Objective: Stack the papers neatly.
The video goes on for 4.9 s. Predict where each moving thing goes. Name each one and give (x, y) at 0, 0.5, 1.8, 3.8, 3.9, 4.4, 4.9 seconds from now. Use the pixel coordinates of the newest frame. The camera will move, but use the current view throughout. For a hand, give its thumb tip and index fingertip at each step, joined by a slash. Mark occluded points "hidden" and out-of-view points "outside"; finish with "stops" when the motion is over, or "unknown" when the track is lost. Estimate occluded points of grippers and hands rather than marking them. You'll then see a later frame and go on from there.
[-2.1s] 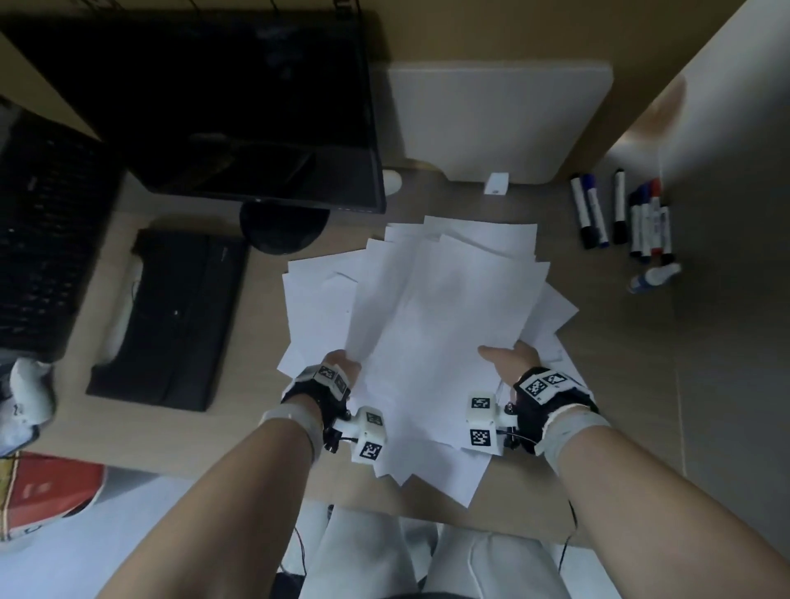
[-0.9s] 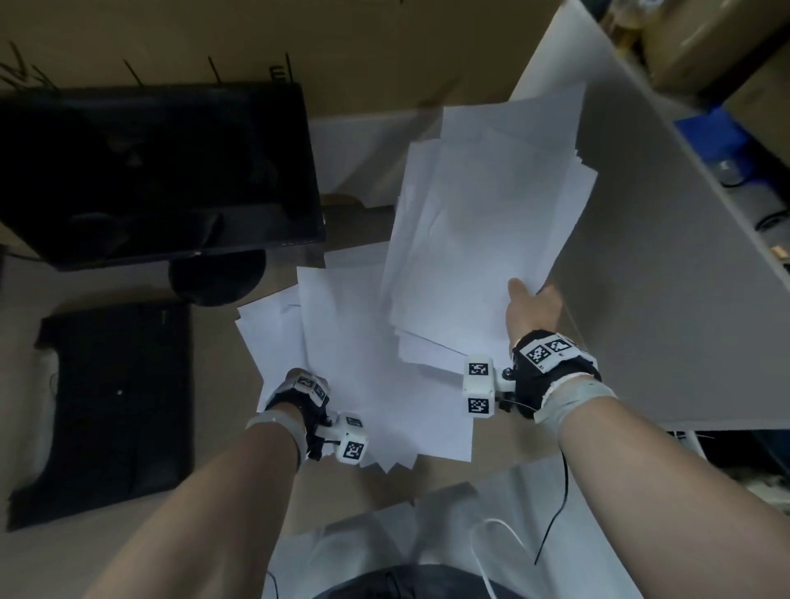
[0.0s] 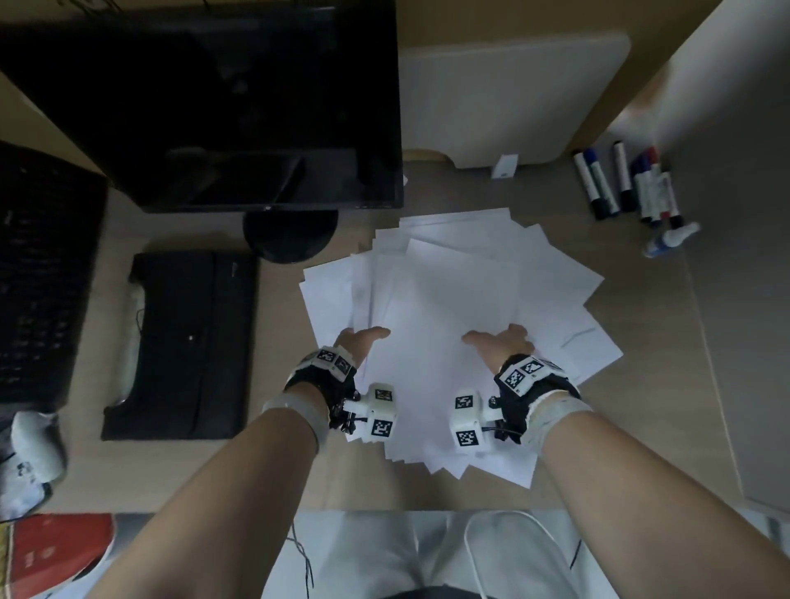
stack of white papers: (442, 340) (444, 333) (460, 375) (490, 291) (496, 291) (488, 291) (478, 256)
left hand: (393, 327)/(358, 337) (410, 326)/(352, 339) (426, 338)/(410, 321) (416, 304)/(410, 283) (424, 309)/(423, 296) (400, 301)/(405, 294) (417, 275)/(409, 263)
right hand: (466, 337)/(513, 331) (460, 324)/(500, 320) (471, 389)/(505, 426) (558, 301)/(575, 268) (558, 295)/(589, 259) (546, 308)/(588, 267) (527, 283)/(533, 276)

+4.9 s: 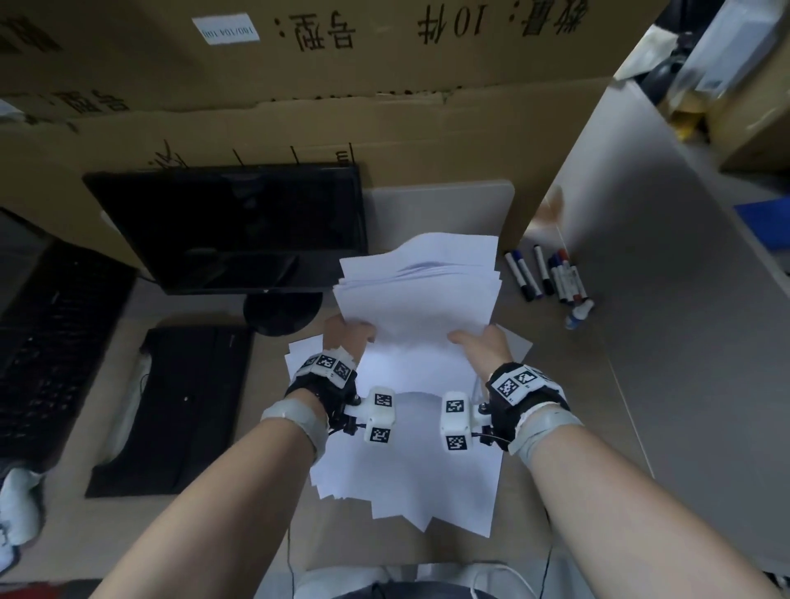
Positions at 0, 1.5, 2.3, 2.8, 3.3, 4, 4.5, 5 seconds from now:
stack of white papers: (417, 319) (395, 357) (401, 312) (391, 336) (397, 351) (409, 319) (416, 425) (425, 448)
left hand: (374, 333)/(366, 323) (368, 334)/(338, 328) (363, 290)/(346, 302) (327, 327)/(329, 308) (341, 370)/(343, 355) (378, 327)/(374, 318) (373, 418)/(367, 420) (374, 413)/(377, 407)
right hand: (454, 339)/(458, 333) (413, 354)/(441, 322) (430, 319)/(450, 317) (436, 339)/(448, 331) (437, 369)/(435, 351) (433, 325)/(439, 326) (430, 412)/(457, 413) (454, 449)/(484, 452)

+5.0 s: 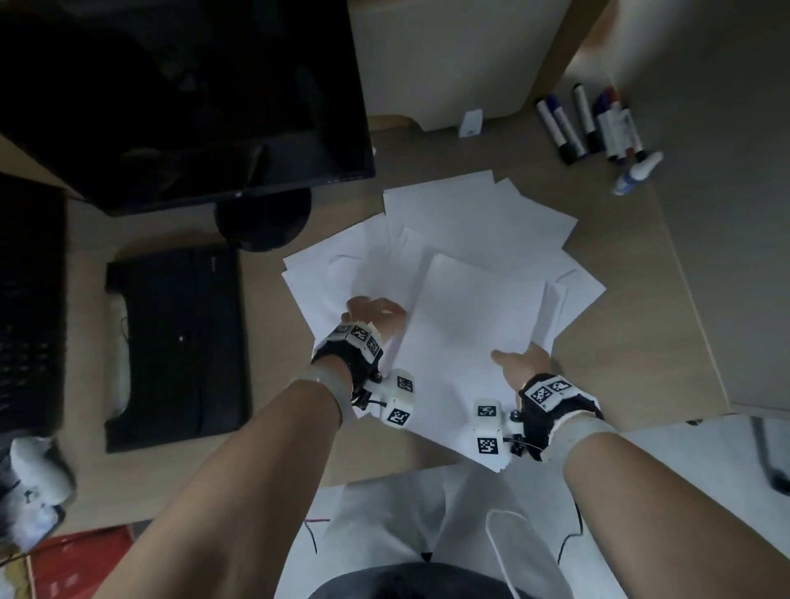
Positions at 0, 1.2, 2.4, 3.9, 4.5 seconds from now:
stack of white papers: (463, 352) (493, 320) (422, 304) (487, 147) (540, 183)
left hand: (404, 326)/(405, 317) (403, 332)/(393, 326) (386, 293)/(374, 282) (413, 241)/(384, 225) (445, 271)/(422, 232)
right hand: (498, 350)/(527, 347) (535, 303)/(529, 301) (437, 274)/(451, 247) (525, 137)/(529, 123) (582, 173)/(586, 159)

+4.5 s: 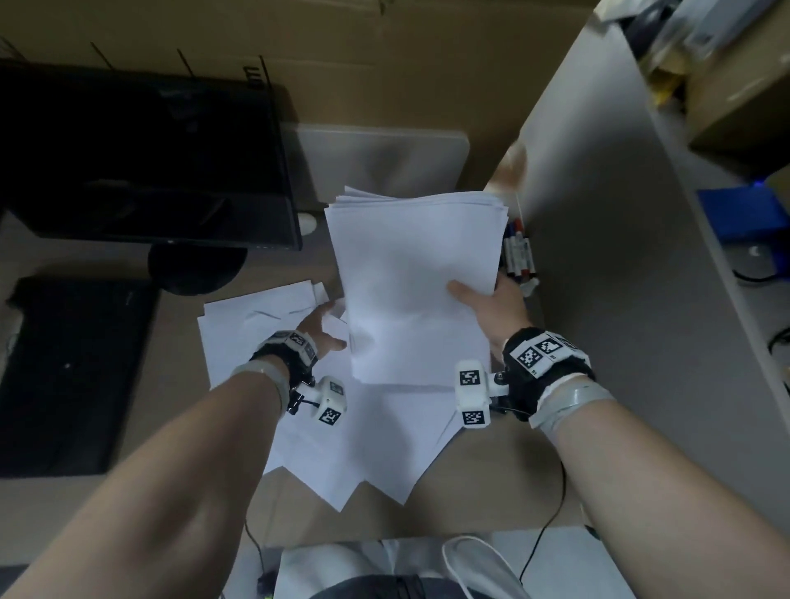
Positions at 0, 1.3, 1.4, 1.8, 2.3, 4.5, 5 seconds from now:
stack of white papers: (417, 287) (326, 301) (295, 312) (204, 374) (292, 434) (393, 391) (384, 400)
left hand: (345, 345)/(334, 306) (311, 343)/(315, 323) (280, 359)/(284, 345) (181, 429)/(204, 401) (244, 445)/(233, 444) (376, 402)/(370, 415) (354, 392)/(338, 412)
right hand: (447, 286)/(455, 275) (344, 275)/(346, 261) (313, 288)/(319, 277) (212, 347)/(219, 329) (309, 397)/(318, 382) (396, 360)/(447, 333) (396, 364)/(430, 361)

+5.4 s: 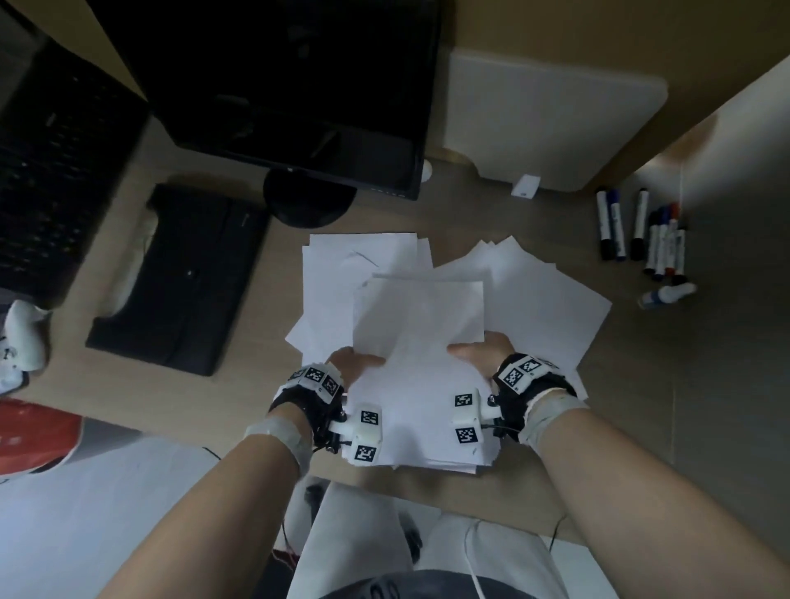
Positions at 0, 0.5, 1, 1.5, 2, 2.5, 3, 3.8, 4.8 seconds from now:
stack of white papers: (417, 368) (403, 356) (522, 350) (533, 342) (499, 350) (424, 352) (493, 336) (485, 306) (499, 312)
left hand: (381, 360)/(362, 366) (370, 347)/(354, 340) (488, 332)/(472, 308) (513, 340)/(484, 314) (460, 345)/(439, 317) (399, 360)/(381, 350) (460, 298)/(451, 284) (463, 284)/(449, 277) (432, 312)/(424, 299)
right hand: (446, 351)/(459, 349) (429, 358)/(447, 358) (558, 357)/(571, 377) (564, 350)/(575, 370) (533, 354)/(543, 371) (457, 352)/(481, 352) (483, 362)/(490, 386) (496, 321)/(526, 345) (551, 338)/(563, 335)

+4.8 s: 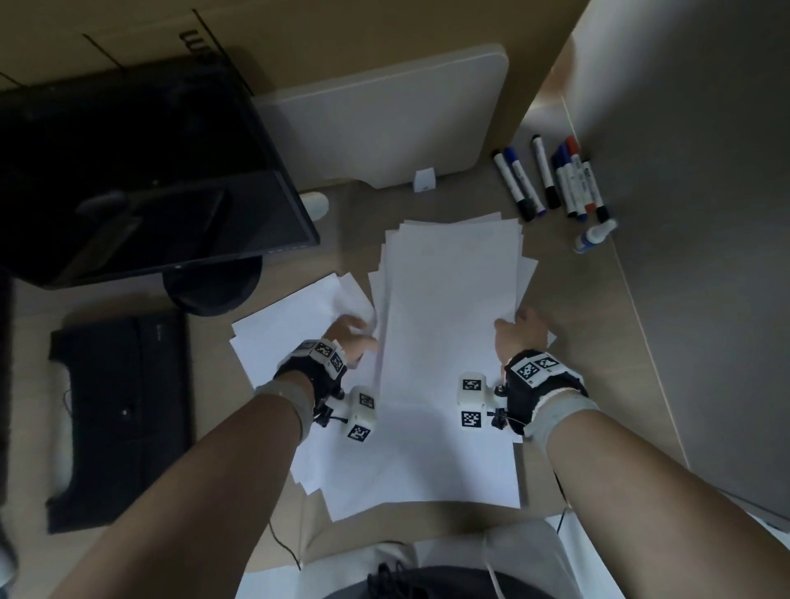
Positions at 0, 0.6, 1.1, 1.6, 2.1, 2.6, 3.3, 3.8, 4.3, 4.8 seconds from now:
stack of white papers: (449, 315) (453, 316) (455, 313) (455, 313) (455, 313) (455, 314) (457, 312) (474, 327) (416, 284) (414, 311)
white paper sheet: hidden (420, 460) (464, 477) (585, 495) (583, 373) hidden hidden hidden hidden hidden
left hand: (382, 350)/(370, 337) (363, 423)/(355, 389) (418, 463)/(395, 438) (532, 544)/(523, 517) (501, 391)/(487, 385) (427, 313)/(394, 312) (424, 312)/(393, 307) (440, 330)/(411, 324) (395, 300)/(363, 309) (398, 354)/(369, 362)
right hand: (505, 324)/(516, 314) (455, 398)/(496, 374) (512, 491)/(522, 479) (620, 525)/(633, 522) (630, 414)/(631, 408) (493, 336)/(533, 340) (469, 314)/(497, 333) (487, 340)/(510, 359) (515, 379)/(531, 377) (524, 410)/(536, 418)

